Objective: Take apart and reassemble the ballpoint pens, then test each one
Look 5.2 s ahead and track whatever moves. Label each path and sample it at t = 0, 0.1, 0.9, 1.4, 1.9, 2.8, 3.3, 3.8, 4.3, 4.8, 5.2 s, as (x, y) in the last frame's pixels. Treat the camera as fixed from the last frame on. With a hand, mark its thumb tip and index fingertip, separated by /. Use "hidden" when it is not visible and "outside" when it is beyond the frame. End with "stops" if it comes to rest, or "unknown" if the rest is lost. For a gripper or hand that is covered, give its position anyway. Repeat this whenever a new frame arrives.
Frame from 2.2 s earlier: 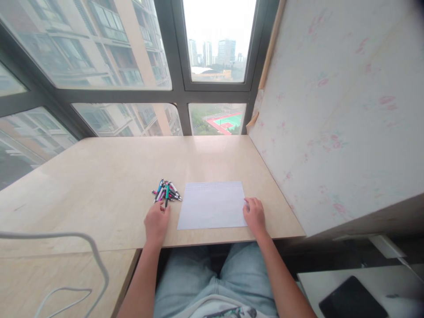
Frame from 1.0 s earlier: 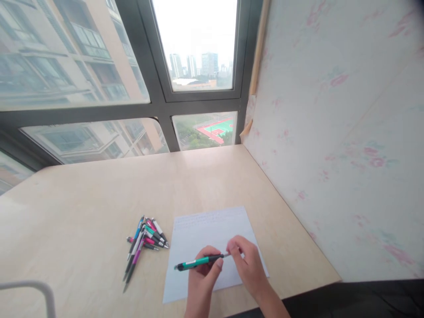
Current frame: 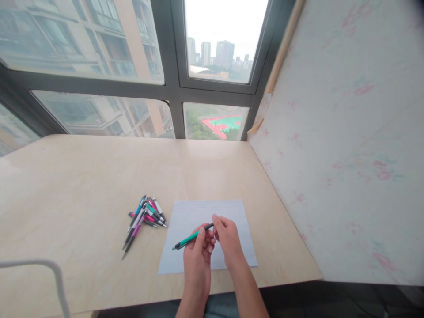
green pen barrel: (189, 238) (185, 239) (195, 233) (194, 233) (195, 230) (193, 230) (186, 231) (174, 232) (176, 233) (179, 232) (177, 229)
silver pen tip: hidden hidden hidden hidden hidden (215, 229) (209, 220) (203, 212) (197, 205) stops
black rubber pen grip: (209, 227) (205, 228) (210, 232) (208, 231) (208, 233) (203, 229) (196, 229) (183, 227) (184, 229) (199, 229) (209, 224)
left hand: (205, 227)/(207, 224) (202, 230)/(203, 226) (208, 229)/(213, 229) (206, 228)/(210, 226) (207, 229)/(209, 227) (204, 227)/(207, 225) (199, 227)/(201, 225) (187, 226)/(189, 224) (189, 227)/(192, 225) (191, 227)/(195, 226) (188, 224)/(193, 223)
right hand: (213, 213)/(216, 232) (211, 216)/(216, 236) (221, 225)/(222, 242) (220, 228)/(218, 236) (218, 228)/(217, 240) (216, 231)/(217, 226) (221, 226)/(221, 227) (204, 216)/(201, 217) (210, 215)/(205, 219) (211, 231)/(212, 229) (218, 228)/(219, 227)

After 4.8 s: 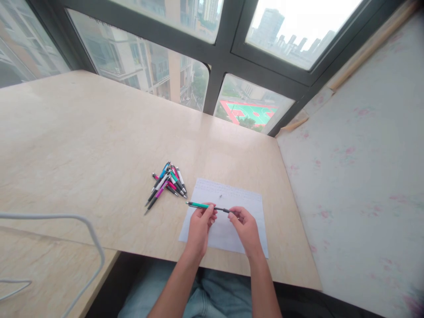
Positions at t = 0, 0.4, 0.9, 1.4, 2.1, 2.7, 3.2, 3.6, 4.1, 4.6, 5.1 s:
green pen barrel: (200, 206) (199, 203) (203, 204) (202, 204) (213, 205) (223, 213) stops
black rubber pen grip: (227, 211) (233, 208) (232, 195) (226, 190) stops
black inner pen tube: (219, 208) (218, 205) (221, 207) (221, 207) (230, 211) (240, 217) (241, 218) hidden hidden hidden (237, 219)
left hand: (215, 205)/(215, 205) (212, 201)/(214, 202) (216, 204)/(218, 204) (215, 204)/(217, 204) (220, 205)/(222, 206) (230, 214)/(232, 213) (226, 208)/(229, 213) (226, 209)/(227, 208) stops
right hand: (230, 214)/(229, 213) (235, 213)/(234, 212) (235, 197)/(233, 199) (232, 190)/(230, 192) (237, 208)/(233, 211) (245, 206)/(237, 226) (240, 208)/(235, 227) (238, 210)/(235, 221) (239, 213)/(236, 220) (240, 214)/(238, 215) (241, 213)/(239, 211)

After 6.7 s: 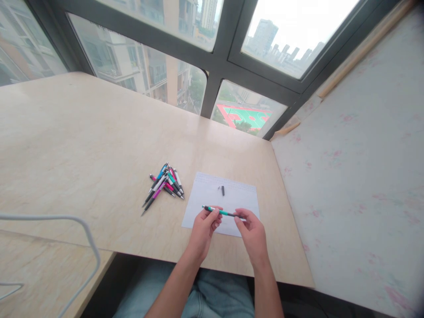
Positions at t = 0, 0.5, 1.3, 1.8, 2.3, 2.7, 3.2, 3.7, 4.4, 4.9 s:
green pen barrel: (216, 211) (216, 211) (208, 207) (206, 207) (214, 208) (214, 207) (206, 204) (209, 205) (205, 204) (218, 211)
black inner pen tube: (235, 215) (235, 215) (241, 208) (228, 196) stops
thin ink refill: hidden hidden (228, 210) (227, 209) (230, 215) (231, 215) (227, 206) (227, 211) (234, 201) (232, 202)
left hand: (220, 210)/(222, 209) (220, 210)/(222, 209) (210, 206)/(211, 206) (210, 205)/(211, 205) (218, 206)/(220, 207) (218, 206)/(218, 207) (208, 202)/(209, 202) (213, 203)/(213, 204) (209, 202)/(210, 202) (223, 212)/(224, 213)
right hand: (236, 217)/(236, 212) (240, 216)/(238, 214) (245, 211)/(244, 209) (236, 195)/(234, 195) (235, 215)/(234, 213) (236, 217)/(234, 214) (236, 196)/(235, 196) (235, 211)/(232, 209) (241, 203)/(243, 199) (226, 215)/(224, 214)

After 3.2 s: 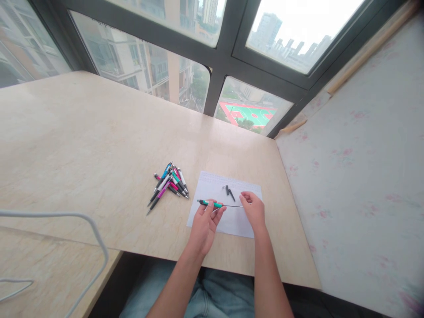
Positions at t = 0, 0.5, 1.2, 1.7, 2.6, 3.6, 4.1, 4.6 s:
green pen barrel: (211, 204) (214, 205) (211, 204) (223, 211) (211, 206) (245, 205) (244, 200) (244, 200)
thin ink refill: (232, 206) (232, 211) (239, 200) stops
left hand: (213, 201)/(214, 202) (218, 203)/(218, 203) (214, 202)/(215, 202) (228, 212)/(229, 213) (215, 203)/(215, 203) (233, 220)/(234, 215) (230, 220)/(232, 216) (223, 211)/(223, 210)
right hand: (241, 196)/(240, 196) (240, 211)/(237, 209) (246, 203)/(248, 198) (231, 215)/(229, 214) (242, 198)/(240, 196) (248, 214)/(246, 211) (251, 209)/(248, 207) (263, 223)/(258, 221)

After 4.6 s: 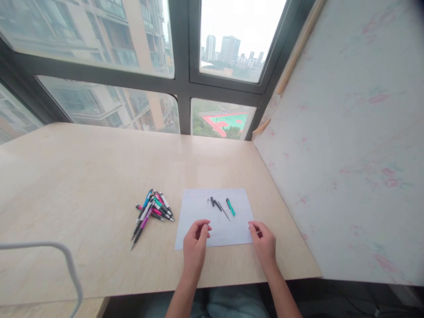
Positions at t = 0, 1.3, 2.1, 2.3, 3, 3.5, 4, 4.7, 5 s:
green pen barrel: (231, 208) (231, 208) (231, 208) (231, 208) (231, 208) (231, 208) (231, 208) (214, 223) (211, 227)
left hand: (207, 225)/(209, 224) (199, 237)/(202, 233) (200, 238)/(202, 236) (199, 238)/(200, 235) (197, 236)/(199, 234) (202, 231)/(201, 220) (215, 231)/(218, 229) (212, 229)/(214, 225) (213, 227)/(213, 228)
right hand: (253, 226)/(249, 226) (254, 228)/(250, 226) (252, 228)/(248, 227) (256, 228)/(252, 228) (254, 231)/(251, 231) (252, 230)/(249, 230) (250, 221)/(248, 218) (224, 227)/(222, 222) (217, 232)/(213, 230)

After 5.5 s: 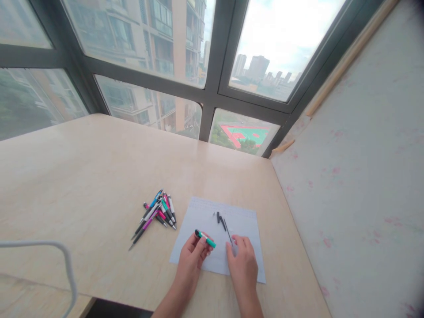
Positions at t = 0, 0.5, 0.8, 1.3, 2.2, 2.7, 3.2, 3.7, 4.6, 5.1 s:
green pen barrel: (205, 238) (207, 239) (207, 239) (208, 239) (214, 252) (206, 245) (208, 245) (209, 245) (209, 246) (195, 238)
thin ink refill: (229, 232) (233, 228) (231, 233) (236, 256) (227, 257) (218, 252) (221, 253) (223, 254) (223, 254) (235, 240)
left hand: (208, 237)/(209, 238) (208, 239)/(209, 239) (208, 238)/(209, 238) (208, 238)/(210, 237) (217, 252)/(214, 250) (208, 245)/(208, 242) (209, 246)/(210, 243) (212, 247)/(211, 243) (213, 247)/(212, 243) (200, 240)/(199, 236)
right hand: (232, 243)/(231, 239) (242, 240)/(238, 243) (240, 245)/(238, 245) (250, 258)/(249, 255) (230, 260)/(227, 263) (235, 248)/(230, 243) (231, 228)/(227, 226) (230, 226)/(227, 227) (232, 239)/(225, 238) (243, 252)/(240, 252)

